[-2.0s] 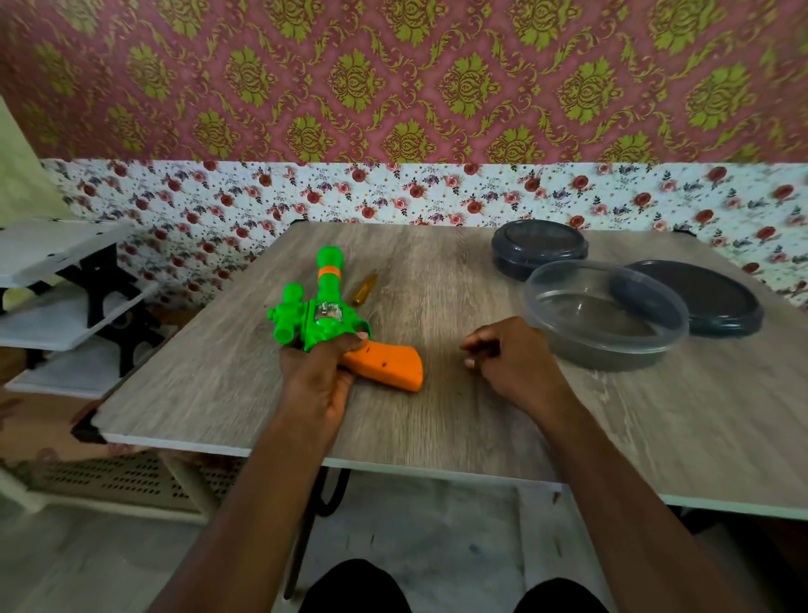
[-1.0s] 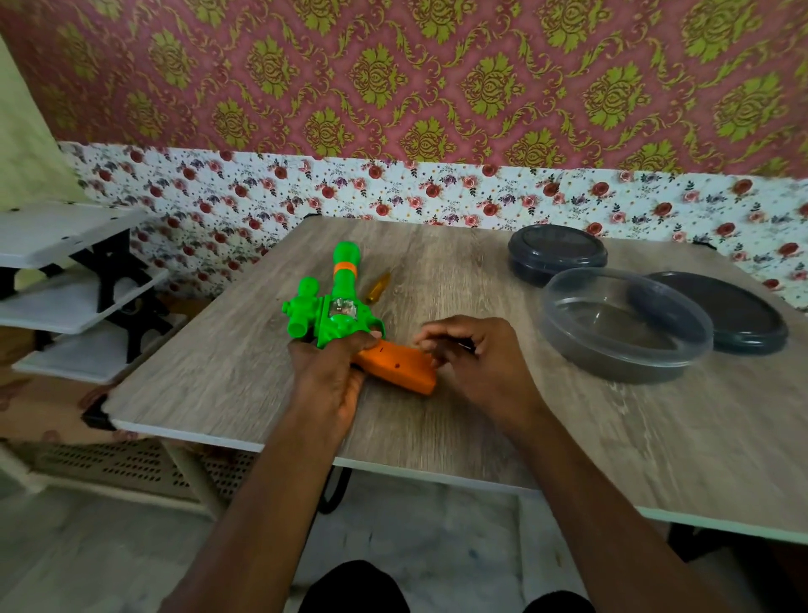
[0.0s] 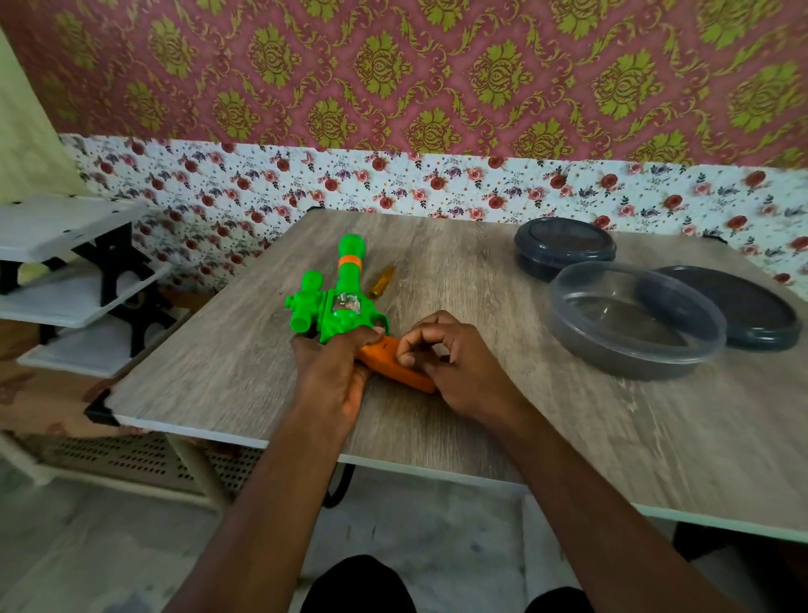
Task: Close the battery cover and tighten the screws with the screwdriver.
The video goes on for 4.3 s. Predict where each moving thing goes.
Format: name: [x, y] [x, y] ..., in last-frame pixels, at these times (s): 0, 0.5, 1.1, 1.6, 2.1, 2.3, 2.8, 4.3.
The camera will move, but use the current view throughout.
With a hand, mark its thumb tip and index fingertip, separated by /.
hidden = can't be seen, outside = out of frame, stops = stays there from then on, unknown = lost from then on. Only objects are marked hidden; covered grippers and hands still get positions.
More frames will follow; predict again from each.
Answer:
yellow-handled screwdriver: [383, 281] [383, 281] [383, 281] [383, 281] [383, 281] [383, 281] [383, 281] [424, 272]
right hand: [406, 360]/[398, 358] [401, 359]/[399, 354] [405, 360]/[402, 354] [396, 368]/[404, 345] [400, 369]/[402, 345] [401, 369]/[399, 346] [404, 368]/[403, 345] [420, 278]/[400, 258]

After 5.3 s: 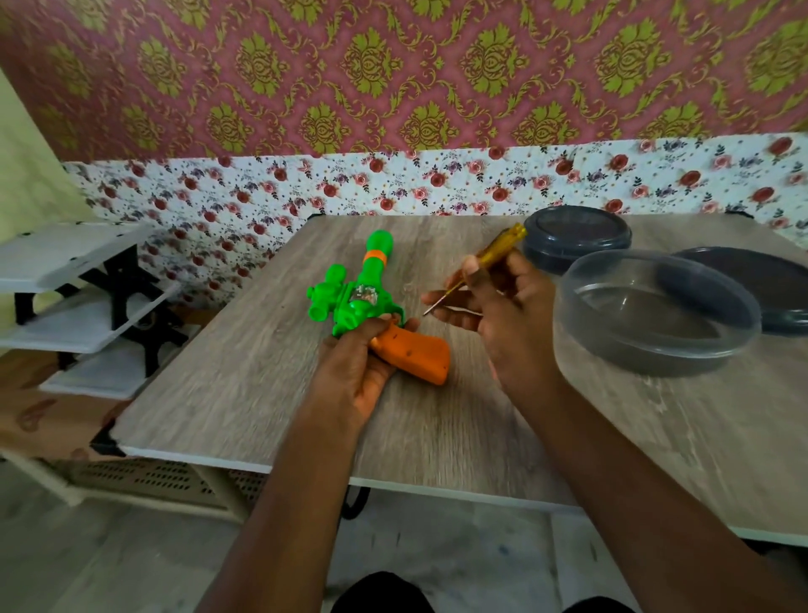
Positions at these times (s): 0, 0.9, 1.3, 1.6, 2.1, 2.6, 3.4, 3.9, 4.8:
yellow-handled screwdriver: [481, 264] [452, 292] [439, 288] [428, 292] [432, 293] [434, 297] [434, 294] [434, 294] [423, 302]
right hand: [467, 261]/[464, 270] [437, 297]/[440, 304] [418, 304]/[441, 240] [420, 298]/[428, 244] [428, 281]/[431, 237] [447, 269]/[429, 247] [445, 274]/[431, 254] [447, 270]/[434, 240] [430, 272]/[408, 255]

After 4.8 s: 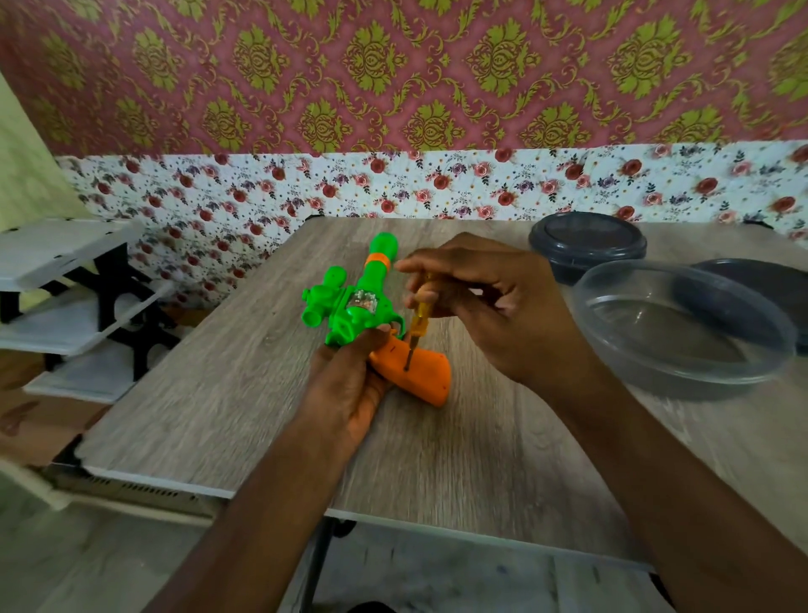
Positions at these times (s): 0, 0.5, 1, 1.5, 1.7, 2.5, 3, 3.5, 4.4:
right hand: [430, 282]/[405, 262] [413, 278]/[406, 258] [419, 272]/[405, 256] [418, 274]/[408, 242] [419, 276]/[407, 247] [412, 279]/[389, 247] [421, 273]/[399, 245] [424, 278]/[405, 249] [401, 283]/[398, 258]

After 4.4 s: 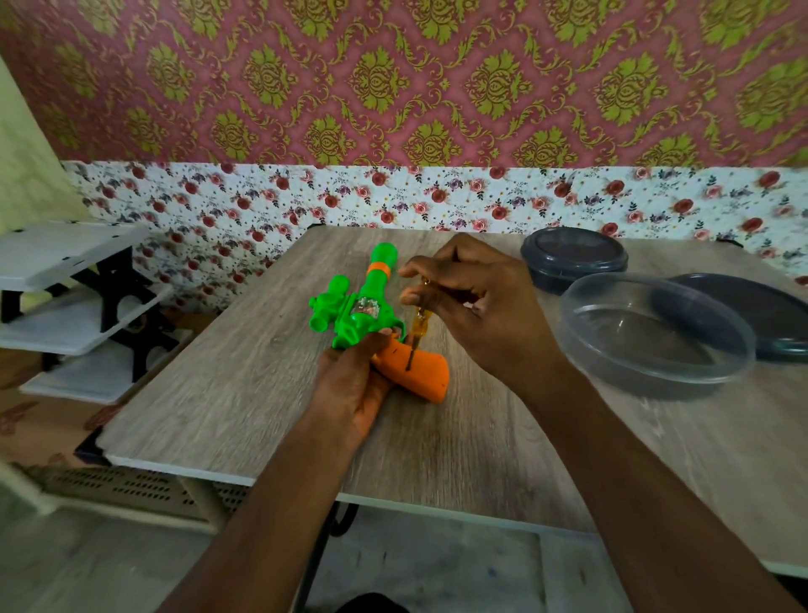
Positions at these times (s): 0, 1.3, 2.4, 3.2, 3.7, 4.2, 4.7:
right hand: [410, 288]/[407, 266] [431, 288]/[409, 260] [394, 283]/[402, 261] [390, 288]/[402, 295] [428, 303]/[399, 286] [406, 297]/[401, 294] [406, 299]/[413, 287]

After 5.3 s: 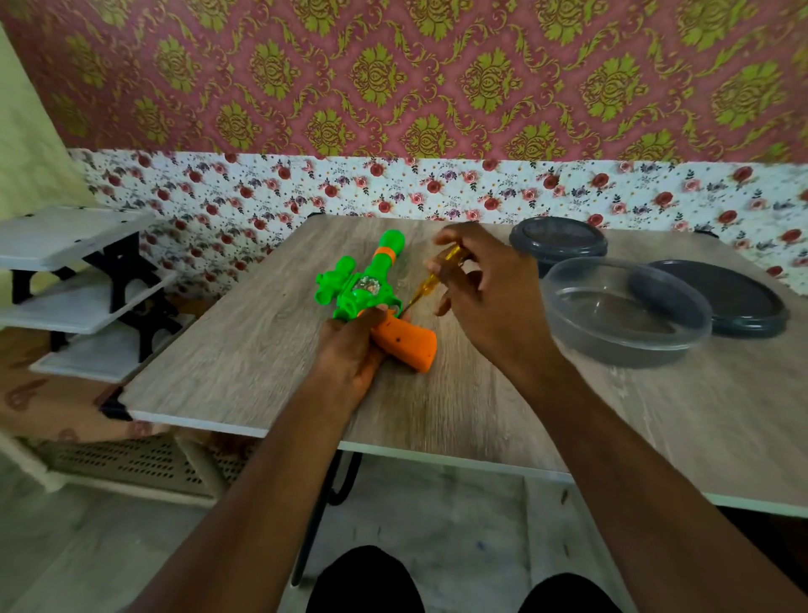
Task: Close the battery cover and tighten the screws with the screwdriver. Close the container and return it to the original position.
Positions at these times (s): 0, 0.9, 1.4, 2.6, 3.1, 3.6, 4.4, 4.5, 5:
yellow-handled screwdriver: [431, 281] [433, 295] stops
clear round plastic container: [625, 311] [625, 311] [625, 311] [589, 313] [590, 311] [597, 311] [636, 307] stops
large dark grey round lid: [708, 297] [708, 297] [708, 297] [708, 297] [709, 296] [708, 315] [696, 329] [698, 331] [704, 324]
left hand: [388, 313]/[384, 297] [371, 308]/[356, 339] [360, 307]/[326, 301] [526, 310]/[524, 304] [520, 304]/[521, 297] [521, 302]/[522, 293] [663, 372]/[671, 348] [699, 397]/[697, 354] [689, 385]/[670, 327]
right hand: [434, 256]/[439, 241] [443, 309]/[423, 298] [448, 314]/[421, 297] [684, 299]/[673, 311] [665, 324]/[693, 311] [649, 330]/[679, 336] [708, 316]/[757, 320] [716, 318]/[763, 315] [763, 310]/[791, 315]

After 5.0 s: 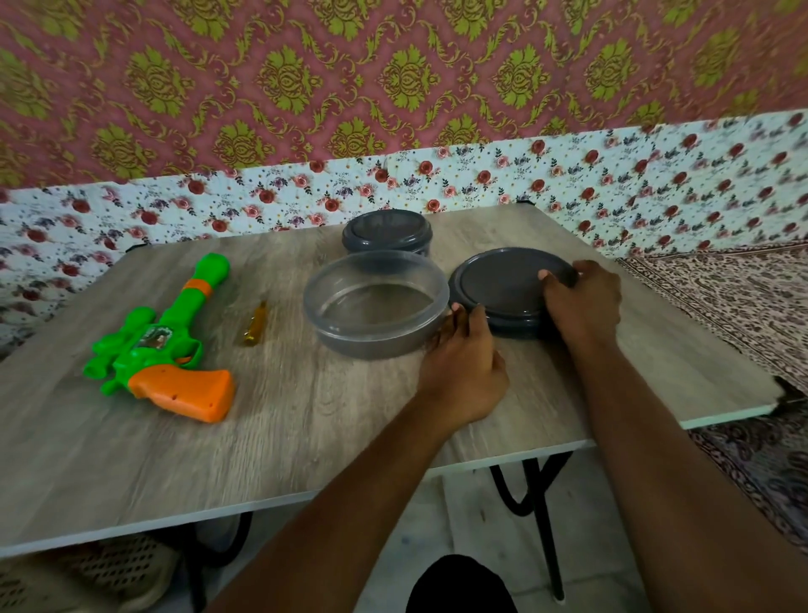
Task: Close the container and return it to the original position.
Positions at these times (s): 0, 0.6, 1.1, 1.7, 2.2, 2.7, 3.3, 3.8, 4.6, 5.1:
yellow-handled screwdriver: [256, 324] [256, 324] [256, 324] [256, 324] [256, 324] [256, 324] [256, 324] [256, 324] [262, 294] [265, 274]
clear round plastic container: [376, 303] [376, 303] [374, 323] [380, 324] [383, 331] [381, 334] [384, 334] [392, 358] [383, 343] [381, 343]
large dark grey round lid: [514, 288] [495, 270] [415, 279] [396, 280] [400, 284] [396, 284] [399, 284] [410, 305] [397, 293] [396, 294]
left hand: [494, 352]/[475, 300] [411, 297]/[404, 267] [324, 283]/[330, 296] [341, 288]/[335, 288] [334, 277]/[333, 305] [345, 291]/[337, 267] [360, 302]/[347, 273] [343, 299]/[351, 282] [264, 324]/[247, 311] [285, 302]/[292, 292]
right hand: [543, 269]/[568, 268] [545, 266]/[564, 263] [456, 257]/[471, 249] [426, 267]/[441, 249] [422, 270]/[431, 255] [432, 251]/[431, 265] [451, 240]/[432, 256] [448, 247]/[439, 266] [439, 260]/[436, 280] [438, 258]/[438, 285]

